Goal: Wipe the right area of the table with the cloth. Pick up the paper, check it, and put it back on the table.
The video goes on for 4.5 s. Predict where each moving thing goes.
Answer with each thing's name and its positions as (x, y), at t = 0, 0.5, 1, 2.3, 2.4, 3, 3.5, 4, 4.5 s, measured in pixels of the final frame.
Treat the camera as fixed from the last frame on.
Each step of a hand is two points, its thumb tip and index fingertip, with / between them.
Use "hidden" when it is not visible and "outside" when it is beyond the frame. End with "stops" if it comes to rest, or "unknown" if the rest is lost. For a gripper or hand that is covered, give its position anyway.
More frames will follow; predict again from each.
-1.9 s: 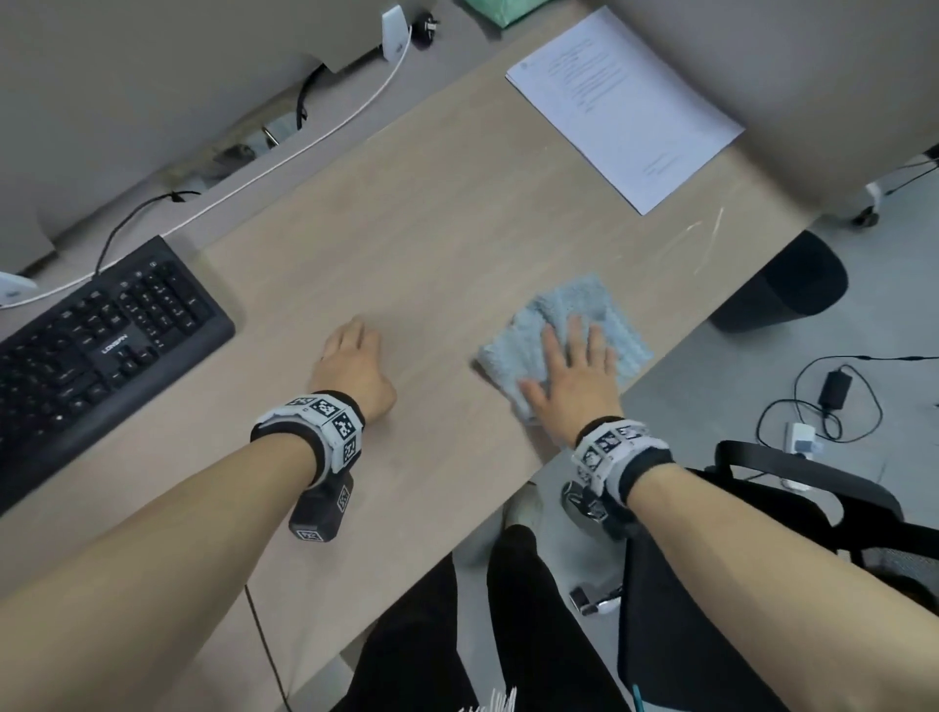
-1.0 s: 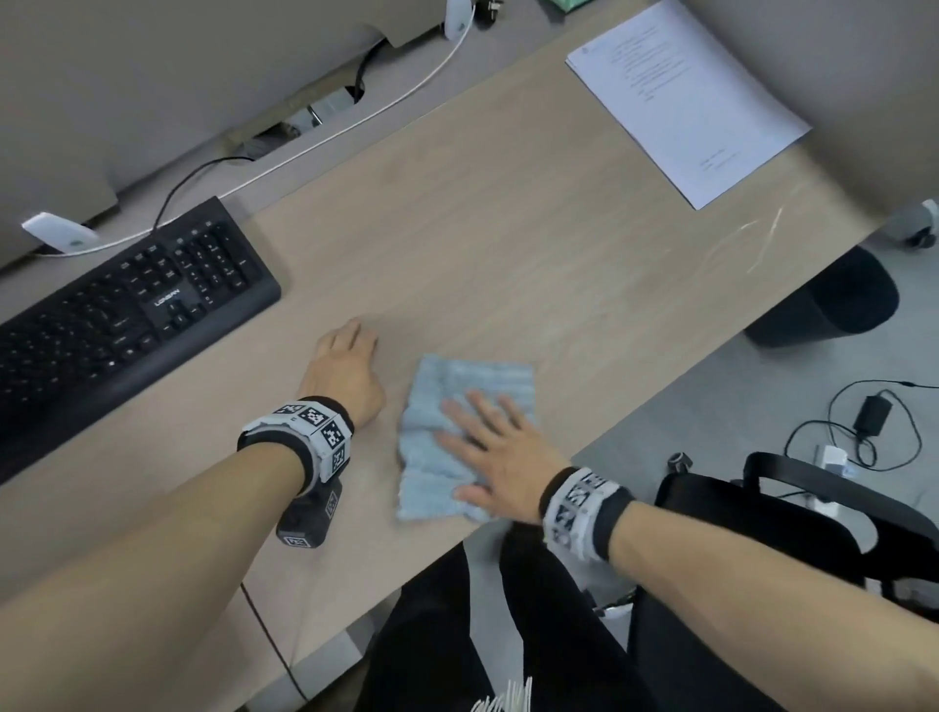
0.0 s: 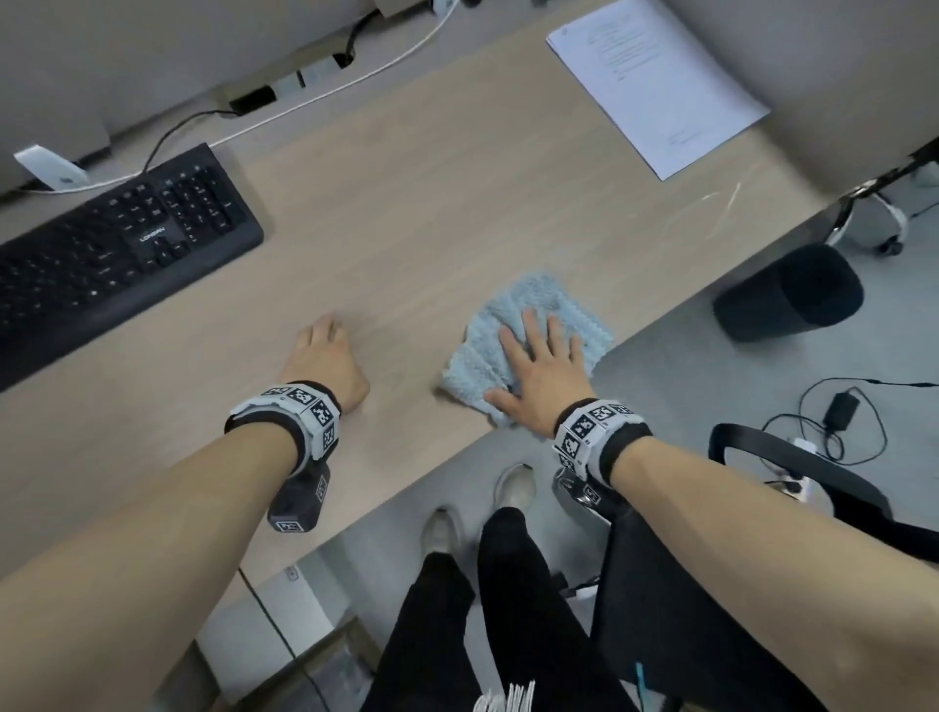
light blue cloth: (525, 346) (554, 296) (726, 219) (716, 234) (762, 245) (746, 243) (722, 212) (737, 241) (737, 241)
left hand: (350, 366)/(339, 328) (486, 297)/(478, 256) (562, 233)/(561, 199) (575, 193)/(572, 166) (574, 191)/(573, 164) (571, 185)/(575, 160) (596, 132)/(604, 133) (607, 86)/(610, 86) (641, 57)/(618, 83)
right hand: (490, 386)/(508, 324) (549, 317)/(562, 265) (764, 230)/(765, 209) (734, 236)/(742, 204) (772, 250)/(795, 221) (763, 232)/(772, 209) (772, 113)/(785, 108) (706, 67)/(715, 68) (696, 84)/(700, 90)

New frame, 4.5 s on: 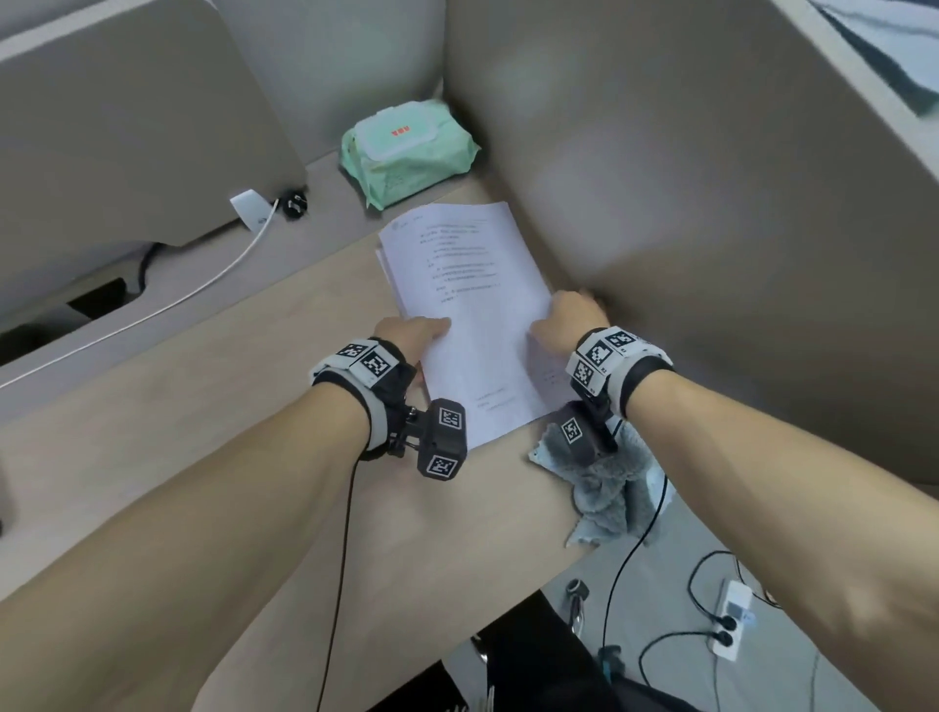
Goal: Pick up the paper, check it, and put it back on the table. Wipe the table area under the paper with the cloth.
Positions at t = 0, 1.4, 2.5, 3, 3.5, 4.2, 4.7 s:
printed white paper sheets: (477, 320) (257, 326) (24, 400) (14, 404) (69, 465) (164, 505) (146, 508)
left hand: (454, 324)/(442, 333) (208, 378)/(221, 329) outside outside outside/(4, 502) (55, 542)/(20, 537) (285, 447)/(263, 411)
right hand: (539, 328)/(551, 324) (353, 361)/(336, 343) (142, 389)/(110, 367) (144, 382)/(127, 390) (141, 437)/(142, 444) (268, 454)/(275, 445) (543, 452)/(575, 428)

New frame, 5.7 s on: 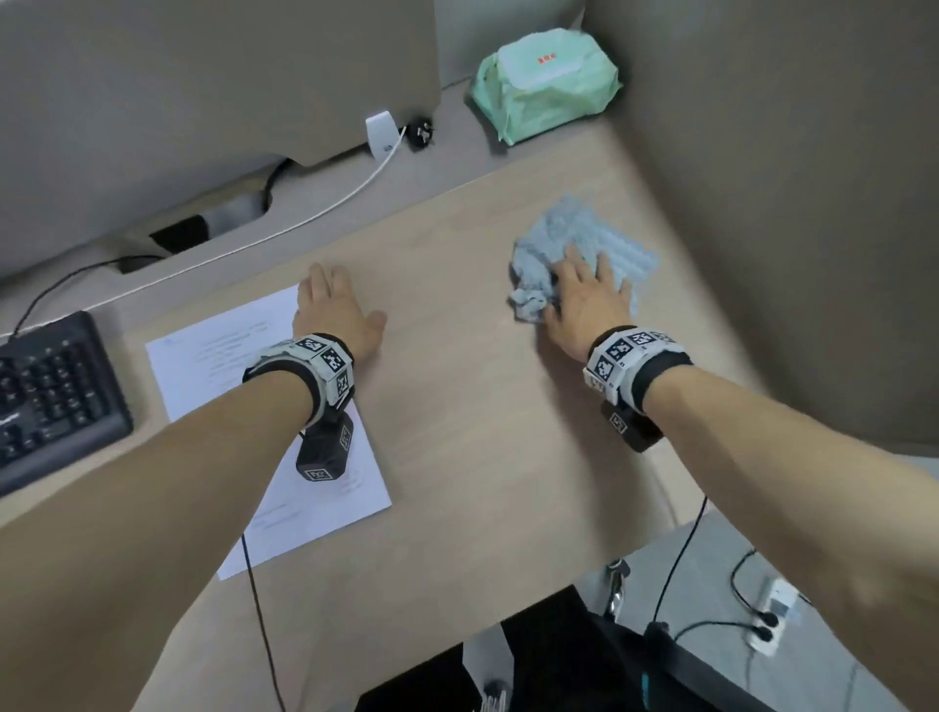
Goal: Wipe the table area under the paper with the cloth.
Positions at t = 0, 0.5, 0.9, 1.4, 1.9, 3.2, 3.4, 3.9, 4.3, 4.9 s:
light blue cloth: (577, 257) (548, 214) (434, 218) (404, 203) (477, 172) (745, 350) (785, 423) (812, 460) (681, 280) (626, 93)
left hand: (378, 313)/(333, 270) (394, 295)/(342, 254) (393, 296)/(342, 254) (393, 296)/(345, 257) (395, 295)/(344, 255) (390, 298)/(348, 264) (442, 314)/(409, 264) (494, 334)/(458, 283) (493, 312)/(455, 275) (530, 153)/(480, 94)
right hand: (546, 307)/(554, 268) (536, 293)/(521, 237) (434, 308)/(415, 265) (410, 284)/(384, 225) (473, 243)/(457, 193) (690, 370)/(727, 345) (719, 430)/(774, 407) (748, 460)/(791, 435) (647, 319)/(649, 292) (606, 163)/(611, 137)

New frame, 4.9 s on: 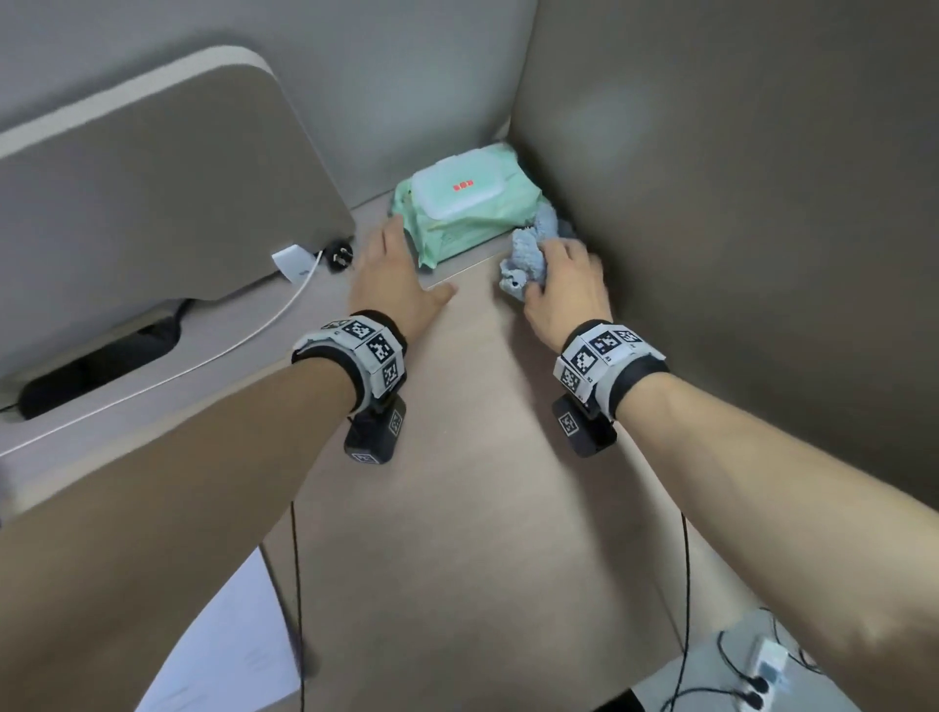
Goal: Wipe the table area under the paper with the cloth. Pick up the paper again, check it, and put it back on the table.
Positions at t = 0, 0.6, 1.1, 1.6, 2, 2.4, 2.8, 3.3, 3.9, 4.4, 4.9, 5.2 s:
light blue cloth: (531, 252) (533, 258) (461, 207) (442, 199) (504, 225) (545, 272) (542, 273) (533, 276) (322, 340) (241, 373) (314, 557) (328, 504)
printed white paper sheets: (227, 646) (227, 646) (227, 646) (227, 646) (227, 646) (227, 646) (227, 646) (227, 646) (227, 646) (227, 646) (167, 601) (154, 614)
green wet wipes pack: (467, 203) (469, 214) (343, 323) (330, 330) (359, 318) (436, 240) (478, 193) (470, 200) stops
left hand: (451, 283)/(396, 222) (454, 248)/(421, 196) (330, 358)/(290, 308) (321, 369)/(271, 324) (346, 358)/(302, 311) (423, 277)/(381, 231) (450, 221)/(437, 172) (360, 298)/(359, 306) (157, 504)/(162, 522) (144, 538)/(146, 516) (83, 604)/(79, 610) (99, 612)/(86, 632)
right hand: (535, 287)/(541, 256) (537, 296)/(540, 269) (455, 264)/(450, 221) (435, 254)/(426, 211) (494, 283)/(493, 235) (542, 325)/(536, 290) (545, 334)/(534, 289) (523, 341)/(516, 286) (320, 404)/(314, 346) (263, 427)/(244, 377) (271, 527)/(307, 492) (233, 580)/(254, 595)

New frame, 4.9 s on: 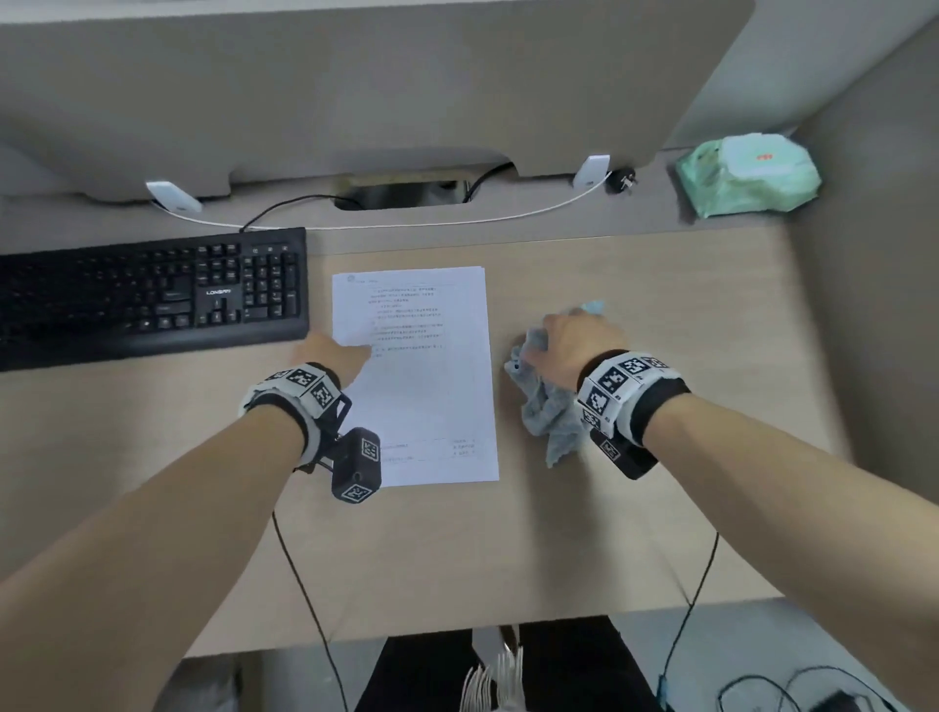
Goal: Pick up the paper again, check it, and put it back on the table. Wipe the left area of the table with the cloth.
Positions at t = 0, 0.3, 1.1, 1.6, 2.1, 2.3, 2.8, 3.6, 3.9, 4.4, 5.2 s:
light blue cloth: (550, 385) (582, 349) (582, 349) (582, 349) (582, 349) (582, 349) (582, 349) (582, 349) (582, 349) (582, 349) (634, 350)
printed white paper sheets: (415, 376) (418, 376) (436, 375) (374, 307) (347, 305) (362, 317) (375, 292) (758, 334) (764, 335) (771, 342) (771, 342)
left hand: (365, 349)/(347, 356) (372, 360)/(355, 371) (406, 370)/(389, 364) (304, 348)/(323, 312) (269, 341)/(279, 303) (289, 356)/(293, 318) (305, 328)/(310, 312) (697, 335)/(689, 342) (709, 340)/(692, 343) (699, 341)/(693, 343) (454, 356)/(441, 316)
right hand: (529, 348)/(550, 340) (485, 375)/(505, 389) (466, 392)/(474, 373) (440, 363)/(435, 333) (442, 314)/(425, 296) (450, 338)/(435, 327) (463, 322)/(456, 326) (869, 368)/(878, 354) (853, 389)/(852, 378) (815, 374)/(810, 365) (598, 385)/(611, 348)

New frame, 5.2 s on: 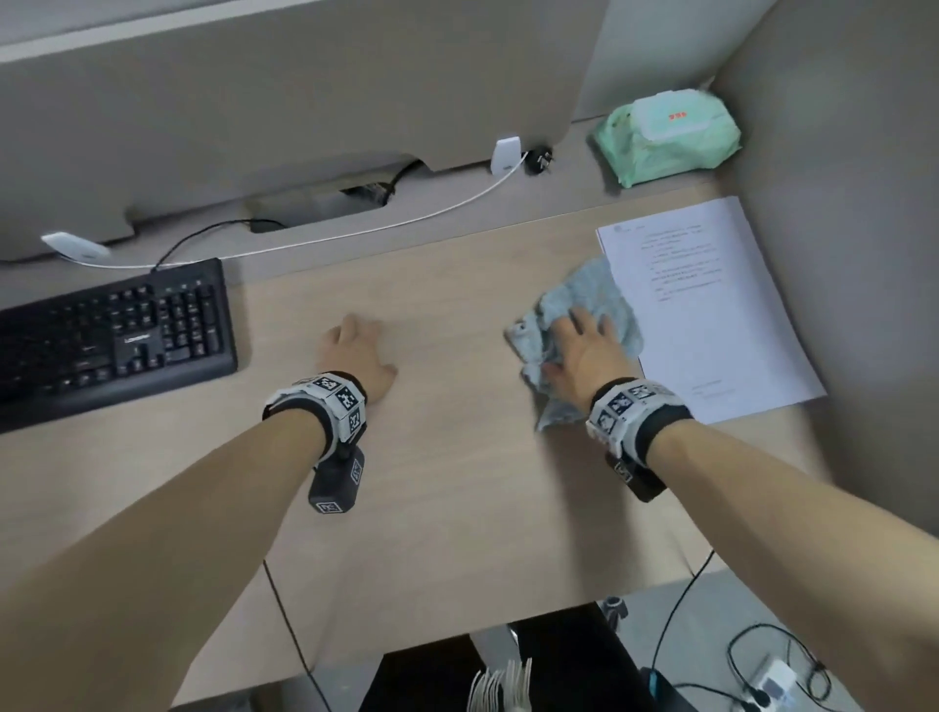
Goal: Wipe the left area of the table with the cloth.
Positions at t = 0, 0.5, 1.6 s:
light blue cloth: (572, 335) (520, 345) outside
left hand: (392, 368)/(376, 328) (381, 366)/(372, 321) outside
right hand: (540, 376)/(551, 335) (514, 392)/(498, 354) outside

